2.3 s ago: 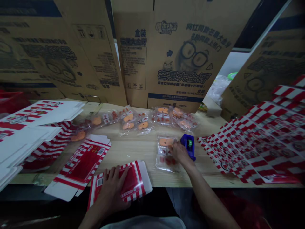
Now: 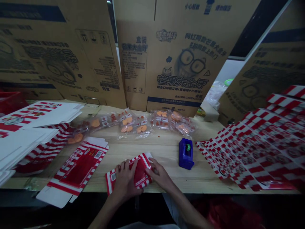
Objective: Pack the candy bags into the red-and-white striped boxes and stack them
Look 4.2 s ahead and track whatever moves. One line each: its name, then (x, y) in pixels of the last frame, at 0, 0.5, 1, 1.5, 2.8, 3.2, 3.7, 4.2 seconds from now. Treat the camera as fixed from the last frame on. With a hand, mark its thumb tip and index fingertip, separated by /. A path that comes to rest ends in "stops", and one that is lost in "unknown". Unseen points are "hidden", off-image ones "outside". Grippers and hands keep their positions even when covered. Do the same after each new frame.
red-and-white striped box: (129, 175) (143, 195) (142, 206) (141, 206) (140, 209) (143, 207) (142, 205) (143, 209)
left hand: (138, 187)/(136, 160) (139, 181)/(134, 163) (138, 187)/(136, 179) (134, 175)/(130, 169) (133, 178)/(134, 183) (139, 177)/(139, 179) (138, 176)/(136, 177) (140, 175)/(139, 178)
right hand: (150, 166)/(150, 158) (156, 175)/(161, 167) (152, 181)/(152, 179) (149, 175)/(150, 171) (151, 178)/(148, 181) (169, 176)/(170, 165) (190, 157)/(187, 159) (188, 170)/(185, 173)

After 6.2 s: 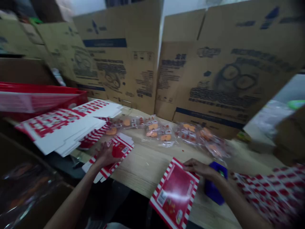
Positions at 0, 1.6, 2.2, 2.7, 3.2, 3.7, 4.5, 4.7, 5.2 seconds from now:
red-and-white striped box: (175, 193) (175, 218) stops
red-and-white striped box: (112, 156) (150, 180) (149, 172) (153, 176) (159, 176) (153, 165) (153, 176) (159, 171) (155, 164)
left hand: (120, 158)/(112, 144) (141, 158)/(140, 156) (153, 165)/(149, 151) (156, 166)/(151, 162) (155, 163)/(151, 162) (148, 166)/(144, 165) (152, 174)/(149, 154) (153, 170)/(152, 167) (147, 156)/(149, 154)
right hand: (182, 168)/(184, 175) (168, 171)/(163, 160) (160, 150)/(162, 155) (159, 149)/(158, 152) (156, 145)/(154, 147) (161, 147)/(162, 152) (165, 159)/(159, 161) (162, 160)/(159, 164) (169, 167)/(160, 152)

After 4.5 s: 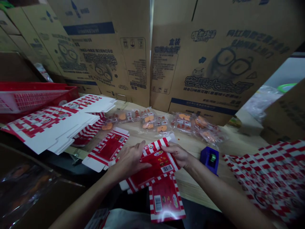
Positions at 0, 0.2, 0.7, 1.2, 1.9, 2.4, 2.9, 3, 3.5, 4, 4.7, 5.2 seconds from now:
red-and-white striped box: (150, 165) (154, 159) (149, 154) (153, 165) (155, 190) (156, 192) (157, 193) (157, 193) (158, 193) (157, 193) (159, 193) (159, 193)
left hand: (149, 163)/(146, 145) (150, 160)/(149, 157) (143, 147)/(146, 145) (147, 156)/(151, 155) (147, 170)/(145, 154) (148, 161)/(147, 156) (150, 163)/(149, 167) (150, 163)/(150, 164) (151, 162)/(149, 165) (150, 166)/(151, 169) (159, 160)/(155, 161) (158, 161)/(156, 159)
right hand: (161, 148)/(155, 150) (157, 149)/(156, 153) (165, 155)/(156, 143) (162, 156)/(161, 158) (169, 170)/(170, 160) (170, 164)/(169, 157) (168, 166)/(169, 169) (166, 167)/(168, 166) (166, 163)/(169, 166) (178, 170)/(177, 166) (213, 167)/(212, 170) (212, 176)/(210, 179)

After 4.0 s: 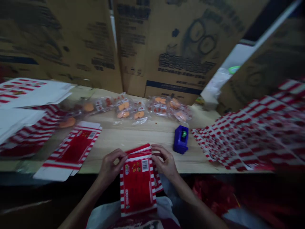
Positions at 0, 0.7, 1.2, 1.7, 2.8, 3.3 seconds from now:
red-and-white striped box: (137, 181) (141, 178) (141, 179) (142, 180) (144, 184) (117, 146)
left hand: (128, 157)/(129, 160) (138, 148)/(134, 150) (137, 150)/(135, 148) (139, 151)/(138, 151) (142, 157)/(143, 157) (91, 144)/(88, 142)
right hand: (156, 154)/(155, 150) (185, 142)/(184, 144) (185, 150)/(183, 152) (173, 147)/(173, 150) (145, 155)/(147, 155) (144, 151)/(140, 147)

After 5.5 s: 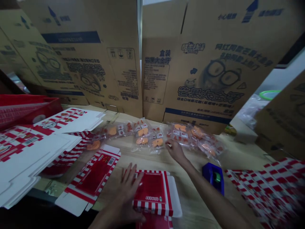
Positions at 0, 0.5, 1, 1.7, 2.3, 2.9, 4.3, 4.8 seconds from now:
red-and-white striped box: (153, 192) (151, 186) (143, 188) (131, 191) (132, 191) (132, 192) outside outside
clear candy bag: (142, 134) (143, 135) (142, 134) (178, 179) (169, 181) (164, 178) hidden hidden
left hand: (141, 217)/(143, 174) (151, 197)/(156, 174) (146, 202)/(148, 170) (139, 208)/(132, 173) (141, 210)/(139, 174) (141, 213)/(139, 174) (144, 207)/(143, 205) (139, 198)/(141, 192)
right hand: (167, 145)/(164, 145) (130, 137)/(130, 134) (144, 126)/(141, 128) (178, 157)/(167, 152) (156, 175)/(149, 176) (175, 169)/(172, 167) (169, 203)/(169, 209) (162, 199)/(161, 198)

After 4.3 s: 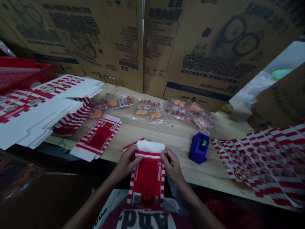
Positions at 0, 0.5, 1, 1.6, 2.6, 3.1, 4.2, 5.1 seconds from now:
red-and-white striped box: (148, 176) (145, 177) (143, 178) (144, 179) (151, 178) (149, 175) (139, 169) (140, 179)
left hand: (141, 156)/(140, 155) (138, 150)/(139, 147) (136, 153)/(136, 152) (136, 150)/(136, 154) (149, 152)/(146, 149) (147, 152)/(144, 148) (153, 144)/(151, 143) (155, 160)/(154, 160)
right hand: (162, 155)/(161, 158) (156, 151)/(155, 151) (152, 152)/(151, 152) (153, 149)/(155, 155) (204, 155)/(205, 153) (205, 155)/(201, 155) (182, 152)/(182, 155) (156, 162)/(155, 160)

